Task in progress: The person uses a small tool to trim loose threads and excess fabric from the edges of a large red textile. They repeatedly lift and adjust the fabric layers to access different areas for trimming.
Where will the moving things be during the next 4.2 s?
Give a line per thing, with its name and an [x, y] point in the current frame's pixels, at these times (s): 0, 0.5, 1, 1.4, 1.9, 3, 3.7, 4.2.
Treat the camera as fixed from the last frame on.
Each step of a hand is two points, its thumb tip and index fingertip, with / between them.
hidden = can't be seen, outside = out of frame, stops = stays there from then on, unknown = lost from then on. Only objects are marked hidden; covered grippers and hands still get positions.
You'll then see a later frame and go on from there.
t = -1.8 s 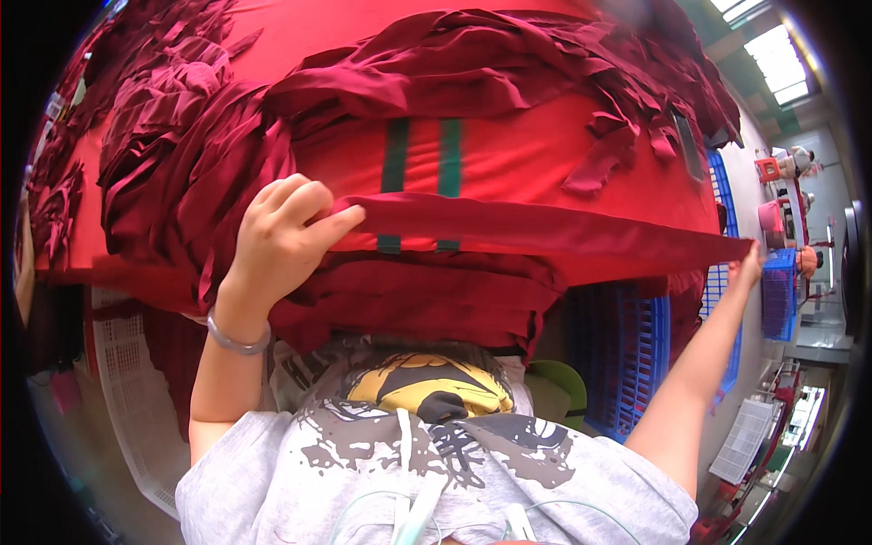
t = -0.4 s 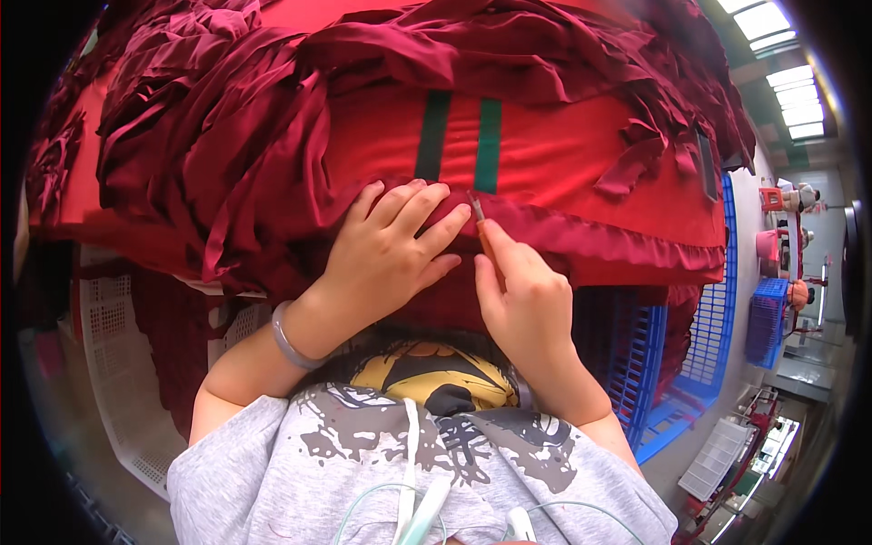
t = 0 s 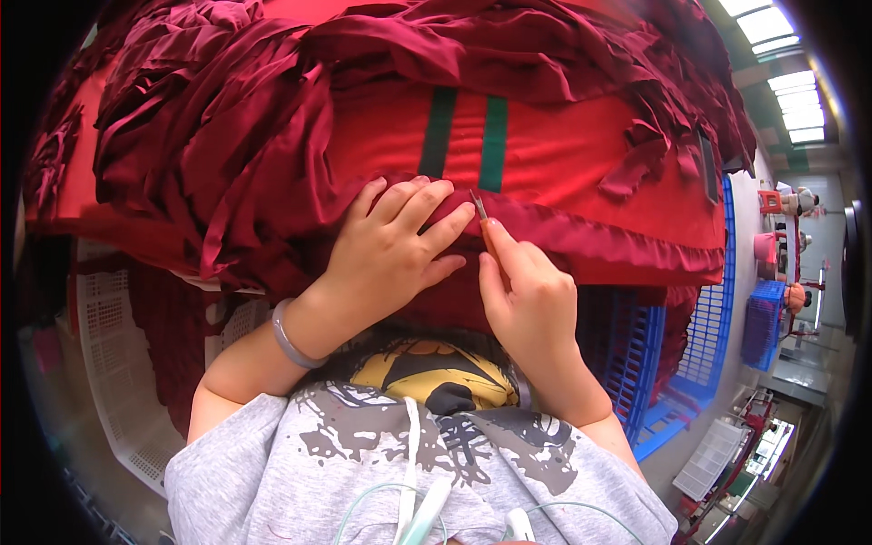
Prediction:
seam ripper with orange handle: [485, 226] [468, 225] [503, 196] [497, 204] [493, 166] [486, 182] [612, 233] [610, 272]
burgundy satin fabric strip: [525, 225] [516, 223] [493, 213] [488, 213] [482, 216] [468, 214] hidden hidden
left hand: [451, 259]/[467, 209] [443, 254]/[447, 204] [442, 252]/[452, 207] [440, 253]/[457, 212] [441, 255]/[453, 208] [454, 227]/[452, 196] [280, 92]/[290, 50] [462, 128]/[438, 125]
right hand: [488, 254]/[494, 217] [471, 259]/[471, 223] [490, 233]/[500, 192] [489, 244]/[497, 204] [502, 200]/[505, 175] [472, 194]/[474, 199] [562, 219]/[581, 258] [571, 234]/[577, 276]

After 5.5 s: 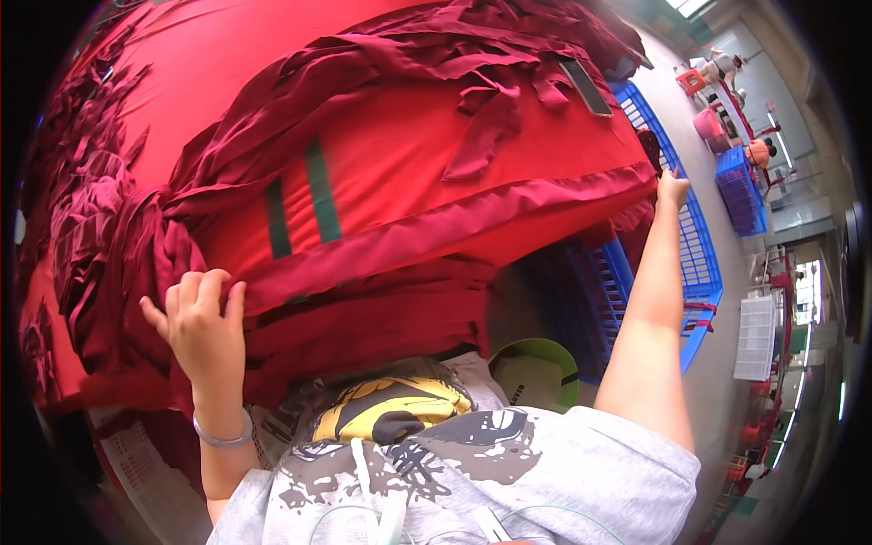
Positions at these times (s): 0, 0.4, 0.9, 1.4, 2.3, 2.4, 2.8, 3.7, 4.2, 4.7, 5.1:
seam ripper with orange handle: hidden [594, 142] [350, 281] [353, 278] [349, 240] [343, 264] [346, 273] [347, 283] [311, 255] [407, 155] [482, 198]
burgundy satin fabric strip: [429, 232] [412, 239] [382, 252] [385, 250] [361, 252] [357, 258] [379, 251] [379, 251] [342, 269] [360, 279] [176, 387]
left hand: [225, 293]/[213, 289] [226, 312]/[233, 282] [331, 323]/[323, 275] [339, 319]/[330, 272] [331, 316]/[316, 275] [330, 317]/[319, 275] [331, 316]/[325, 279] [329, 317]/[324, 276] [327, 318]/[323, 277] [281, 328]/[285, 307] [99, 342]/[82, 294]
right hand: [651, 159]/[658, 168] [577, 146]/[587, 133] [364, 312]/[351, 277] [369, 303]/[353, 272] [353, 275]/[340, 240] [362, 294]/[345, 260] [363, 301]/[350, 267] [367, 301]/[351, 272] [325, 256]/[327, 251] [384, 174]/[391, 183] [445, 203]/[475, 227]

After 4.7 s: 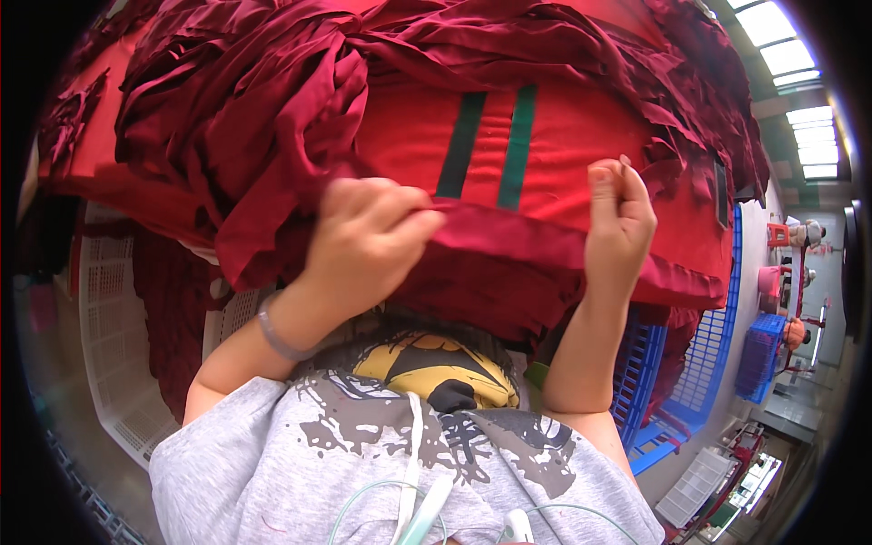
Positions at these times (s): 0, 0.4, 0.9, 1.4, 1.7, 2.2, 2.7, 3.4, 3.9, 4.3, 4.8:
seam ripper with orange handle: [624, 166] [646, 239] hidden hidden hidden hidden hidden hidden hidden hidden hidden
burgundy satin fabric strip: [504, 234] [280, 219] hidden hidden hidden hidden hidden hidden hidden hidden hidden
burgundy satin fabric strip: hidden hidden [522, 135] [470, 237] [521, 277] [565, 221] [568, 208] [565, 236] [553, 221] [551, 233] [567, 237]
left hand: [402, 230]/[426, 213] [192, 103]/[224, 29] [446, 185]/[440, 173] [300, 303]/[292, 280] [389, 265]/[389, 228] [441, 135]/[421, 120] [412, 142]/[408, 115] [427, 138]/[482, 93] [354, 152]/[383, 139] [297, 166]/[327, 143] [357, 205]/[409, 169]
right hand: [598, 166]/[592, 176] [616, 222]/[625, 257] [576, 247]/[548, 258] [663, 210]/[651, 185] [739, 329]/[731, 326] [749, 411]/[749, 400] [738, 310]/[740, 299] [740, 400]/[742, 395] [737, 306]/[737, 299] [717, 298]/[720, 282] [702, 248]/[717, 245]

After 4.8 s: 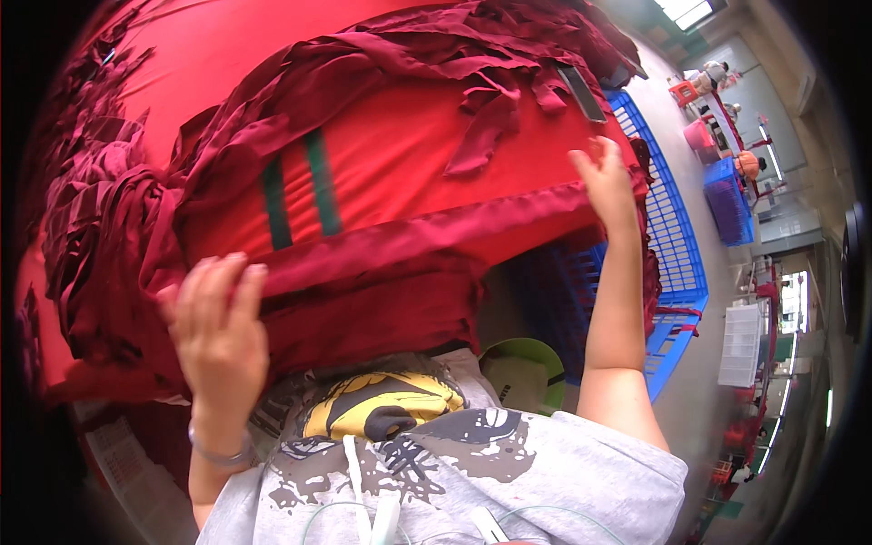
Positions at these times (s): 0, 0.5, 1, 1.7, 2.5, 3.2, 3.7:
seam ripper with orange handle: hidden [352, 269] [341, 264] [332, 266] [350, 254] [314, 233] hidden
burgundy satin fabric strip: [416, 236] [382, 249] [381, 248] [373, 249] [353, 256] [345, 262] [228, 336]
left hand: [238, 313]/[253, 266] [332, 305]/[327, 263] [333, 309]/[317, 261] [325, 302]/[317, 262] [326, 309]/[328, 268] [324, 309]/[330, 267] [125, 344]/[125, 345]
right hand: [580, 154]/[598, 140] [368, 306]/[354, 269] [359, 286]/[347, 257] [349, 294]/[337, 266] [363, 284]/[352, 253] [333, 232]/[325, 220] [421, 218]/[464, 237]

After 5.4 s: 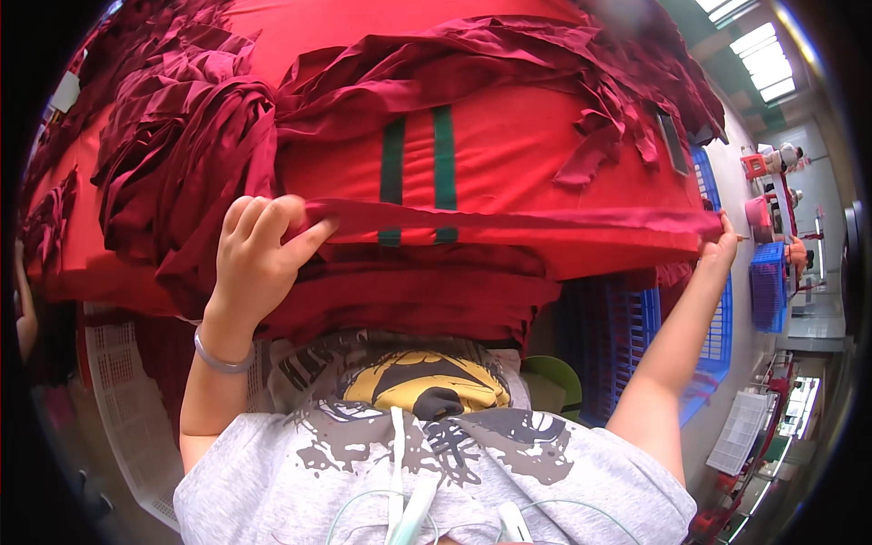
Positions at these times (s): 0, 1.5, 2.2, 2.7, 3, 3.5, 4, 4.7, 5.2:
seam ripper with orange handle: hidden [655, 206] [472, 207] [430, 232] [460, 200] [451, 239] [553, 190] [573, 277] [468, 214]
burgundy satin fabric strip: [497, 219] [521, 233] [451, 225] [462, 226] [444, 224] [467, 227] [370, 240] hidden hidden
burgundy satin fabric strip: hidden hidden hidden hidden hidden hidden hidden [431, 87] [399, 214]
left hand: [300, 240]/[321, 223] [368, 221]/[381, 192] [417, 277]/[428, 225] [411, 266]/[414, 219] [413, 268]/[418, 221] [413, 273]/[426, 229] [231, 235]/[237, 229] [414, 104]/[408, 92] [326, 288]/[320, 259]
right hand: [721, 211]/[720, 207] [650, 214]/[660, 196] [466, 236]/[474, 205] [437, 266]/[434, 234] [462, 231]/[461, 195] [456, 267]/[451, 237] [542, 208]/[531, 186] [535, 263]/[557, 288] [469, 153]/[424, 153]

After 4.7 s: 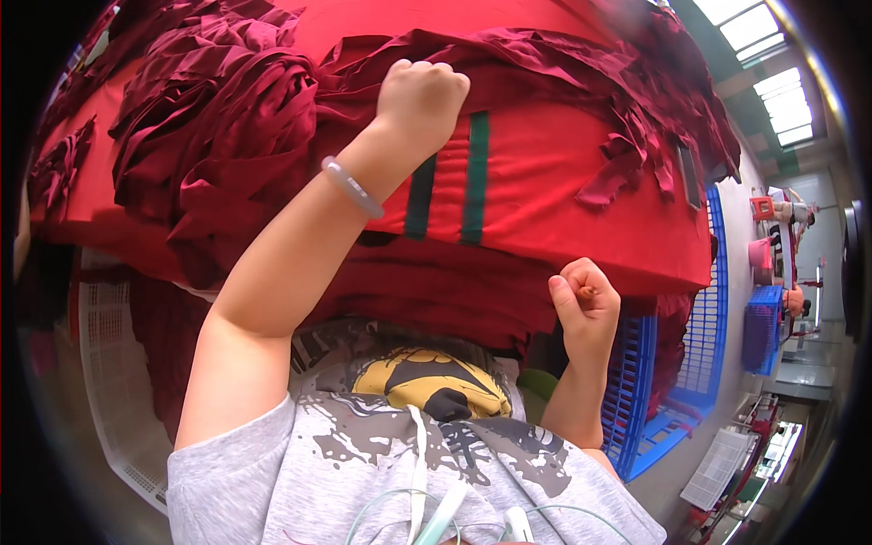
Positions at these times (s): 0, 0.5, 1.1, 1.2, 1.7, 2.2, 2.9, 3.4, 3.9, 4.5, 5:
seam ripper with orange handle: [586, 293] [493, 218] hidden hidden hidden [610, 207] [470, 235] [477, 240] [497, 206] [463, 229] [453, 190]
burgundy satin fabric strip: [470, 90] [431, 208] [526, 229] [524, 231] [526, 239] [521, 231] [497, 228] [461, 224] [469, 219] [495, 225] [456, 226]
left hand: [451, 103]/[447, 91] [350, 270]/[349, 240] [354, 186]/[327, 177] [365, 185]/[334, 181] [326, 178]/[314, 177] [394, 261]/[419, 212] [432, 270]/[447, 227] [432, 272]/[441, 220] [429, 267]/[437, 224] [427, 267]/[444, 227] [419, 262]/[443, 227]
right hand: [551, 275]/[569, 302] [503, 159]/[459, 152] [752, 291]/[752, 282] [746, 298]/[745, 291] [718, 267]/[713, 272] [599, 228]/[605, 197] [467, 272]/[468, 236] [468, 263]/[485, 220] [486, 225]/[499, 194] [465, 259]/[466, 228] [457, 201]/[460, 200]

